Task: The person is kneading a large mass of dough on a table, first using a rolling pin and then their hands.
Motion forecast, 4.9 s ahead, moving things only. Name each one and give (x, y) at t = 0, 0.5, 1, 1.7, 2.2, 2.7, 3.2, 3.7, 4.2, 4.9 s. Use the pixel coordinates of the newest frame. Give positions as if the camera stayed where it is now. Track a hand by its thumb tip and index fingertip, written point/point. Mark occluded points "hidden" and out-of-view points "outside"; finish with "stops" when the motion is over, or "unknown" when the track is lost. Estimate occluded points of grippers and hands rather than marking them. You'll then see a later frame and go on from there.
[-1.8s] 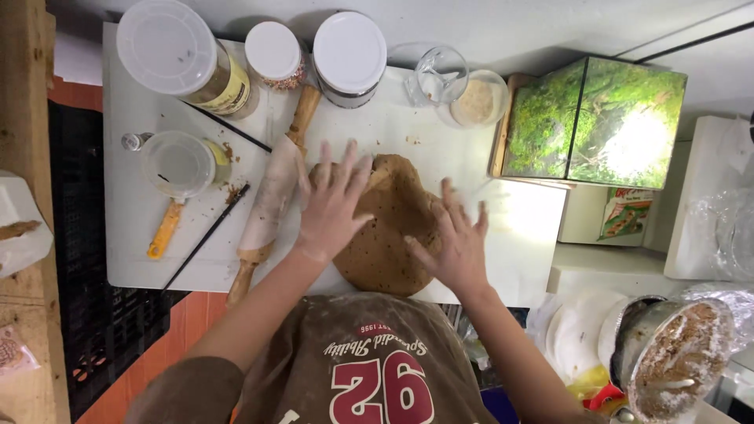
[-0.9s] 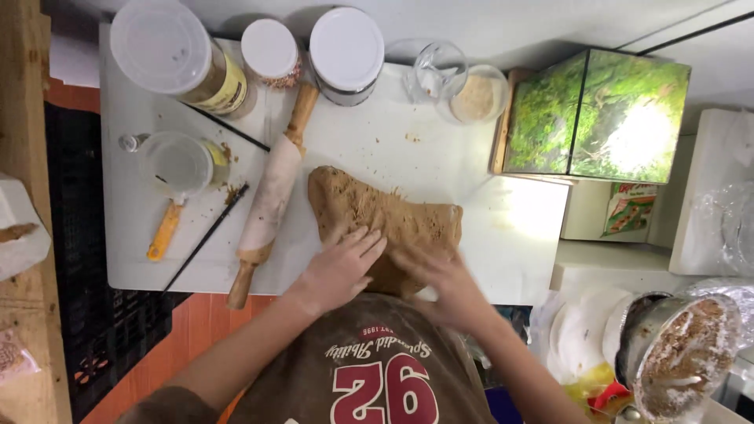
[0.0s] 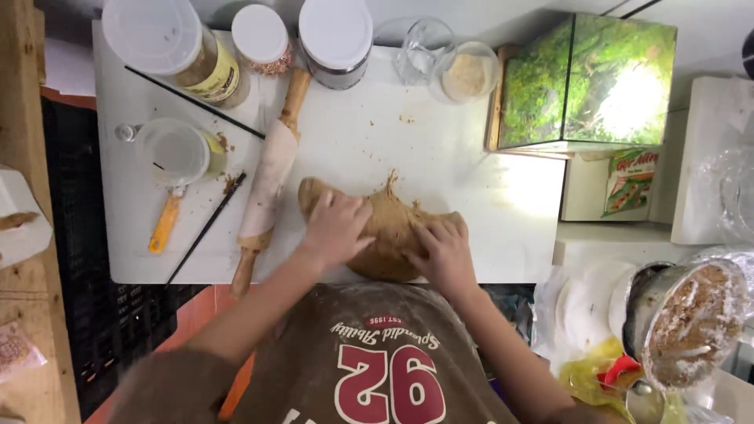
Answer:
large mass of brown dough: (384, 233) (382, 232) (374, 255) (381, 253) (380, 279) (403, 197) (399, 208) (399, 176) (393, 177) (382, 238)
left hand: (371, 241)/(369, 205) (379, 234)/(387, 153) (360, 277)/(373, 243) (362, 284)/(364, 199) (373, 313)/(377, 266) (453, 251)/(471, 225) (427, 302)/(469, 243) (414, 182)/(409, 149) (397, 118)/(396, 110) (372, 307)/(371, 282)
right hand: (406, 252)/(413, 221) (404, 245)/(415, 168) (406, 284)/(402, 246) (409, 288)/(420, 204) (396, 312)/(394, 266) (440, 250)/(500, 224) (480, 211)/(483, 180) (421, 175)/(432, 158) (420, 115)/(424, 114) (437, 266)/(431, 262)

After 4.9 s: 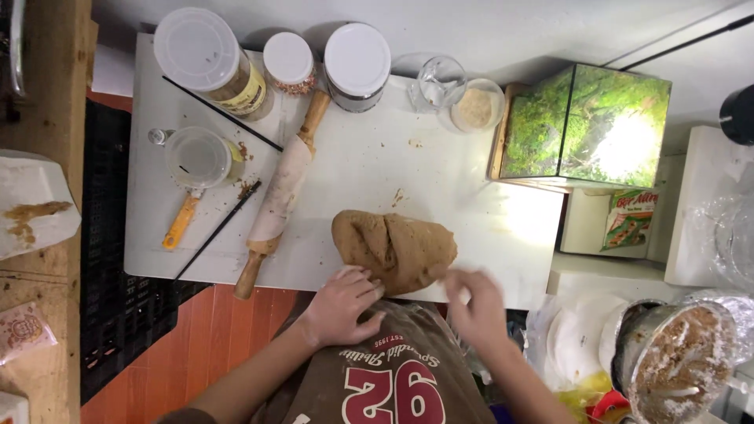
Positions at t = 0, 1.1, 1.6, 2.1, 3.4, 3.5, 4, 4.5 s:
large mass of brown dough: (392, 250) (408, 204) (396, 230) (385, 270) (401, 230) (404, 227) (405, 226) (393, 220)
left hand: (379, 314)/(379, 290) (422, 148)/(424, 137) (402, 226)/(404, 210) (384, 260)/(385, 233) (348, 240)/(372, 198) (356, 228)/(369, 195) (367, 236)/(360, 211) (356, 260)/(341, 195)
right hand: (443, 280)/(437, 276) (436, 158)/(445, 148) (412, 223)/(413, 209) (407, 263)/(417, 241) (428, 276)/(446, 218) (424, 263)/(447, 223) (434, 263)/(453, 254) (405, 283)/(399, 251)

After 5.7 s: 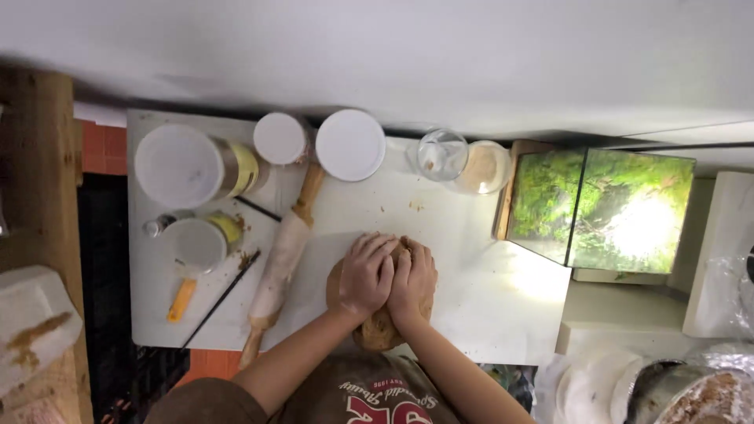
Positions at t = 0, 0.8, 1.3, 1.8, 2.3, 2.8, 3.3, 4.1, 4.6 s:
large mass of brown dough: (381, 292) (379, 317) (374, 348) (380, 320) (384, 291) (378, 296) (389, 331) (394, 321) (403, 319)
left hand: (389, 256)/(395, 238) (388, 275)/(381, 275) outside/(368, 388) (382, 313)/(381, 290) (397, 237)/(397, 230) (408, 274)/(383, 240) (366, 328)/(361, 289) (376, 334)/(355, 327) (353, 369)/(338, 315)
right hand: (405, 252)/(405, 239) (414, 284)/(409, 275) (418, 365)/(415, 341) (382, 309)/(386, 286) (401, 240)/(407, 223) (404, 260)/(391, 243) (417, 373)/(453, 297) (416, 342)/(431, 326) (420, 383)/(422, 362)

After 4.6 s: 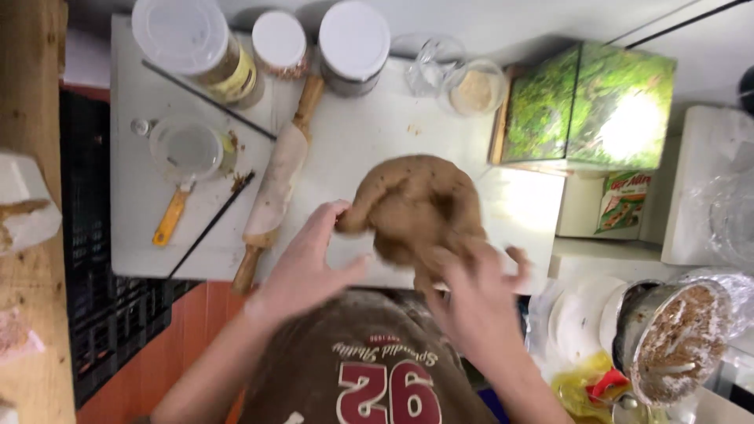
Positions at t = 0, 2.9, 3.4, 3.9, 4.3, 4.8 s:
large mass of brown dough: (415, 212) (399, 206) (398, 218) (405, 211) (406, 217) (425, 220)
handful of white flour: hidden hidden hidden outside (302, 177) (303, 188)
right hand: (428, 282)/(433, 252) (407, 227)/(443, 167) (430, 233)/(417, 197) (443, 263)/(442, 202) (363, 248)/(347, 187) (410, 242)/(387, 210)

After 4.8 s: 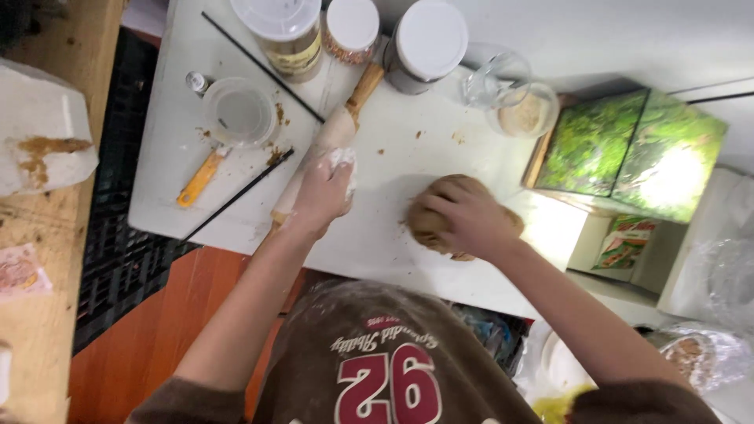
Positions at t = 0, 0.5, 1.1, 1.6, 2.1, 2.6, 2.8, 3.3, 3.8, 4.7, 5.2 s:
large mass of brown dough: (459, 217) (499, 227) (492, 224) (502, 234) (504, 239) (503, 243) (506, 244) (505, 241) (505, 243) (508, 260) (504, 267)
handful of white flour: (341, 163) (370, 191) (346, 182) (424, 201) (424, 193) (423, 189) (417, 196) (414, 191) (424, 203) (441, 195) (441, 195)
left hand: (350, 163)/(350, 164) (380, 193)/(379, 201) (351, 182)/(343, 174) (419, 221)/(421, 188) (430, 250)/(440, 208) (452, 187)/(464, 151) (453, 219)/(459, 190) (476, 187)/(489, 155) (432, 211)/(442, 173) (525, 294)/(531, 252) (506, 259)/(513, 225)
right hand: (439, 235)/(424, 199) (542, 270)/(539, 248) (498, 242)/(520, 203) (517, 271)/(541, 235) (529, 279)/(548, 248) (530, 279)/(548, 252) (531, 282)/(549, 253) (533, 278)/(553, 251) (535, 282)/(556, 251) (564, 277)/(546, 255) (551, 291)/(555, 270)

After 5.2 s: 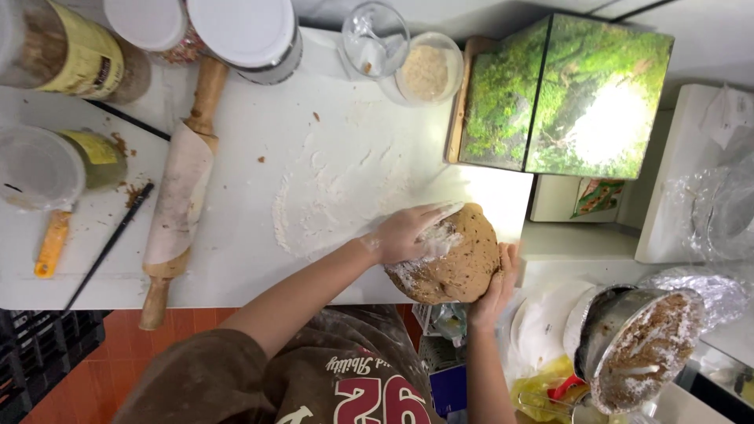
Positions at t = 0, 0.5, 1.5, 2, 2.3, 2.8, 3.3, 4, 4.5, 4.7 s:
large mass of brown dough: (448, 256) (468, 273) (333, 202) (360, 197) (363, 181) (336, 255) (343, 195) (350, 218) (355, 230) (352, 207)
left hand: (446, 247)/(450, 205) (498, 290)/(483, 249) (372, 232)/(361, 177) (361, 168)/(345, 130) (359, 136)/(349, 108) (325, 228)/(316, 217) (363, 163)/(349, 130) (359, 218)/(349, 131) (339, 254)/(354, 182) (341, 250)/(350, 221)
right hand: (502, 273)/(506, 245) (539, 285)/(520, 260) (393, 178)/(394, 156) (400, 157)/(399, 134) (413, 124)/(406, 111) (384, 269)/(383, 256) (387, 159)/(402, 137) (379, 207)/(386, 141) (375, 254)/(392, 203) (385, 254)/(397, 232)

